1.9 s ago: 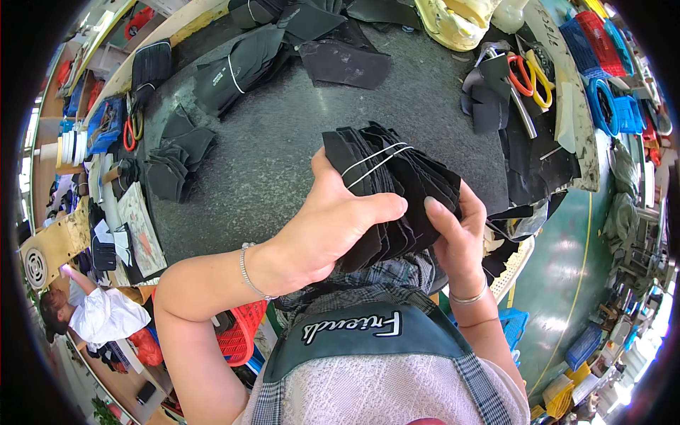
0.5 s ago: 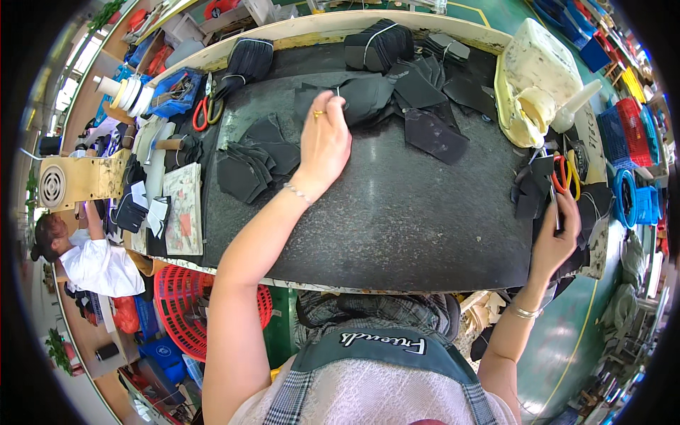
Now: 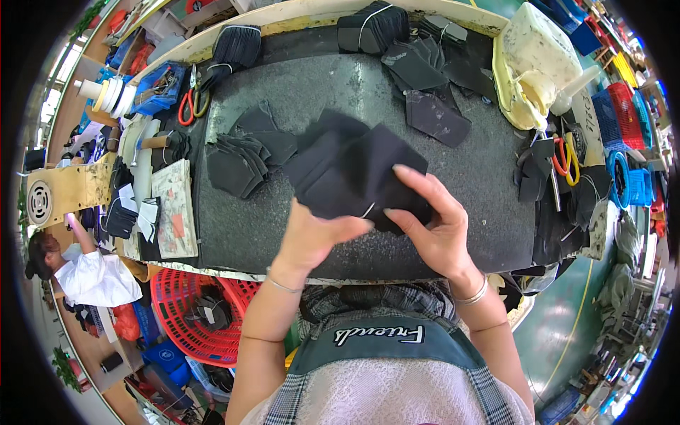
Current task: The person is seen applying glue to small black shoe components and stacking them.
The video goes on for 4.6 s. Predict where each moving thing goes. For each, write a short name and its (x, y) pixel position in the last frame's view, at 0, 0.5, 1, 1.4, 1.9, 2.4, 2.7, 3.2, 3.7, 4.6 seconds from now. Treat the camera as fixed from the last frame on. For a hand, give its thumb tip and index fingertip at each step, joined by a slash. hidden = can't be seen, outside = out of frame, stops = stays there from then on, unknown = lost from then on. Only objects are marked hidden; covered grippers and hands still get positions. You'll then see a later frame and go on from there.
stack of matte black fabric pieces: (356, 173) (377, 205) (385, 209) (378, 205) (369, 201) (423, 257) (417, 203) (430, 202) (400, 174) (406, 180)
white rubber band: (368, 210) (379, 239) (383, 211) (368, 204) (349, 195) (412, 261) (426, 249) (495, 218) (543, 192) (543, 192)
black fabric scrap: hidden hidden (544, 217) (579, 263) (518, 306) (506, 307) (506, 307) (506, 307) (506, 307) hidden
yellow glue scraper: hidden hidden hidden hidden hidden hidden hidden (528, 104) (562, 105) (560, 108)
left hand: (369, 203)/(338, 154) (384, 218)/(376, 189) (364, 203)/(364, 178) (352, 200)/(346, 175) (335, 197)/(333, 176) (390, 237)/(394, 204) (390, 192)/(389, 164) (412, 189)/(412, 168) (428, 189)/(436, 183) (377, 174)/(380, 160)
right hand: (394, 213)/(412, 158) (407, 209)/(433, 154) (558, 219)/(552, 219) (582, 275)/(582, 274) (523, 315)/(525, 313) (418, 282)/(428, 264) (463, 271)/(475, 262) (531, 122)/(547, 99) (563, 105)/(562, 103) (555, 113)/(556, 103)

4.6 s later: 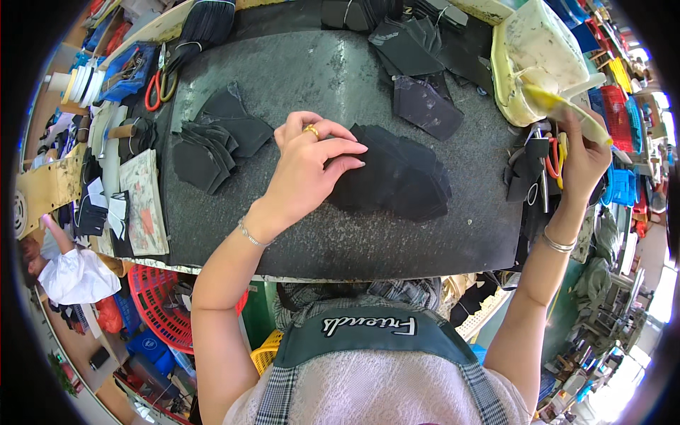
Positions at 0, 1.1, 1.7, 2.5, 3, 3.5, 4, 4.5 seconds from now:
stack of matte black fabric pieces: (389, 173) (386, 173) (386, 173) (389, 172) (361, 131) (361, 140) stops
yellow glue scraper: (565, 113) (536, 125) stops
stack of black leather pieces: (407, 47) (407, 47) (416, 42) (425, 83) stops
matte black fabric piece: hidden hidden hidden hidden (375, 129) (296, 95) (386, 228) (386, 228)
black leather piece with marked edge: hidden hidden hidden hidden hidden (444, 77) (430, 243) (387, 237)
left hand: (356, 166)/(361, 151) (369, 91)/(364, 77) (412, 55)/(405, 48) (377, 209)/(401, 188) (320, 173)/(338, 146) (305, 157)/(314, 138) (346, 282)/(360, 263) (347, 284)/(358, 264)
right hand: (558, 117)/(560, 106) (434, 54)/(451, 74) (429, 75)/(434, 54) (479, 142)/(487, 121) (443, 72)/(459, 55) (462, 83)/(465, 70) (444, 230)/(447, 224) (395, 226)/(402, 220)

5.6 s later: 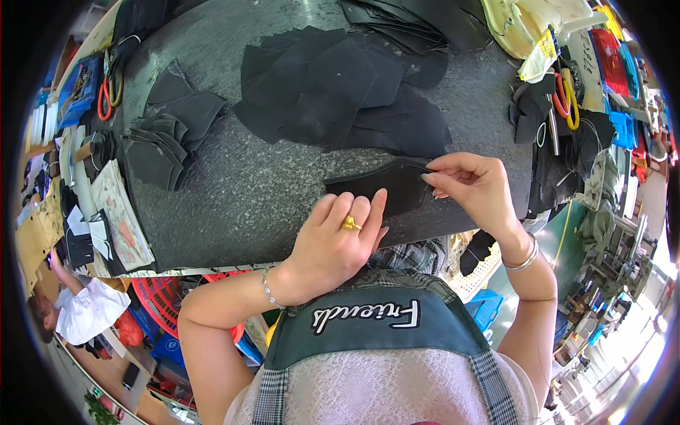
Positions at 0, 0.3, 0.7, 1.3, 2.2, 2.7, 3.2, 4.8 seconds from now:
matte black fabric piece: (377, 187) (377, 187) (377, 187) (377, 187) (267, 192) (222, 146) stops
black leather piece with marked edge: (380, 189) (380, 188) (381, 186) (390, 188) (261, 197) (215, 149) stops
matte black fabric piece: hidden hidden hidden hidden hidden (342, 101) (359, 205) (359, 205)
black leather piece with marked edge: hidden hidden hidden hidden hidden (431, 0) (511, 54) (365, 204)
left hand: (374, 232)/(384, 196) (373, 230)/(383, 196) (390, 223)/(414, 181) (373, 219)/(386, 177) (257, 217)/(235, 198) (312, 145)/(322, 121) (334, 285)/(345, 275) (332, 257)/(336, 235)
right hand: (430, 177)/(430, 172) (432, 176)/(434, 171) (437, 173)/(453, 179) (433, 218)/(438, 176) (411, 205)/(417, 192) (441, 25)/outside (505, 76)/(518, 63) (366, 195)/(372, 185)

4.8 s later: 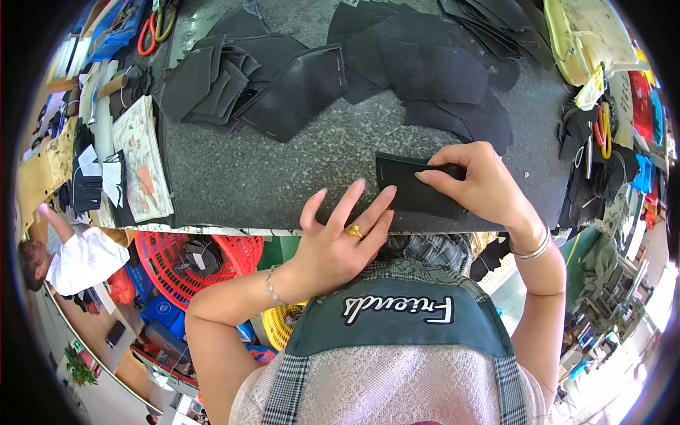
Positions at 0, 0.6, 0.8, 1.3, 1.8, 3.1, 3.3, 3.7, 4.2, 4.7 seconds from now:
matte black fabric piece: (421, 182) (421, 182) (421, 182) (397, 234) (263, 115) (263, 147) (263, 147) hidden hidden hidden
black leather piece with marked edge: (423, 187) (425, 191) (428, 194) (399, 234) (263, 114) (265, 144) stops
matte black fabric piece: hidden hidden hidden hidden hidden (428, 185) (428, 185) (428, 185) (428, 185) (362, 210)
black leather piece with marked edge: hidden hidden hidden hidden hidden (436, 194) (433, 191) (432, 188) (437, 186) (374, 211)
left hand: (375, 236)/(387, 213) (408, 236)/(422, 189) (404, 233)/(421, 185) (369, 243)/(388, 229) (313, 131)/(316, 89) (375, 237)/(396, 223) (372, 240)/(393, 224) (377, 237)/(388, 220) (398, 238)/(418, 205) (332, 228)/(353, 208)
right hand: (427, 178)/(431, 170) (429, 232)/(449, 163) (429, 247)/(440, 167) (478, 211)/(526, 157) (486, 197)/(524, 159) (454, 178)/(454, 174) (449, 175)/(449, 172) (458, 180)/(465, 172) (498, 176)/(511, 169) (539, 61)/(546, 53)

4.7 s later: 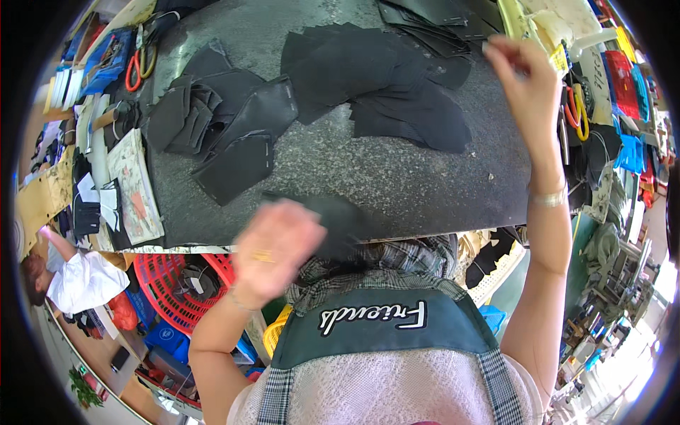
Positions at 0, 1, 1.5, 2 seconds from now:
black leather piece with marked edge: (324, 220) (215, 169) stops
black leather piece with marked edge: hidden (403, 40) (408, 133) (461, 102)
matte black fabric piece: hidden hidden (363, 97) (374, 172)
left hand: (302, 241)/(316, 221) (327, 105)/(336, 83) (328, 121)/(337, 109) (302, 160)/(323, 141)
right hand: (488, 51)/(495, 41) (442, 7)/outside (433, 133)/(434, 126) (475, 114)/(466, 108)

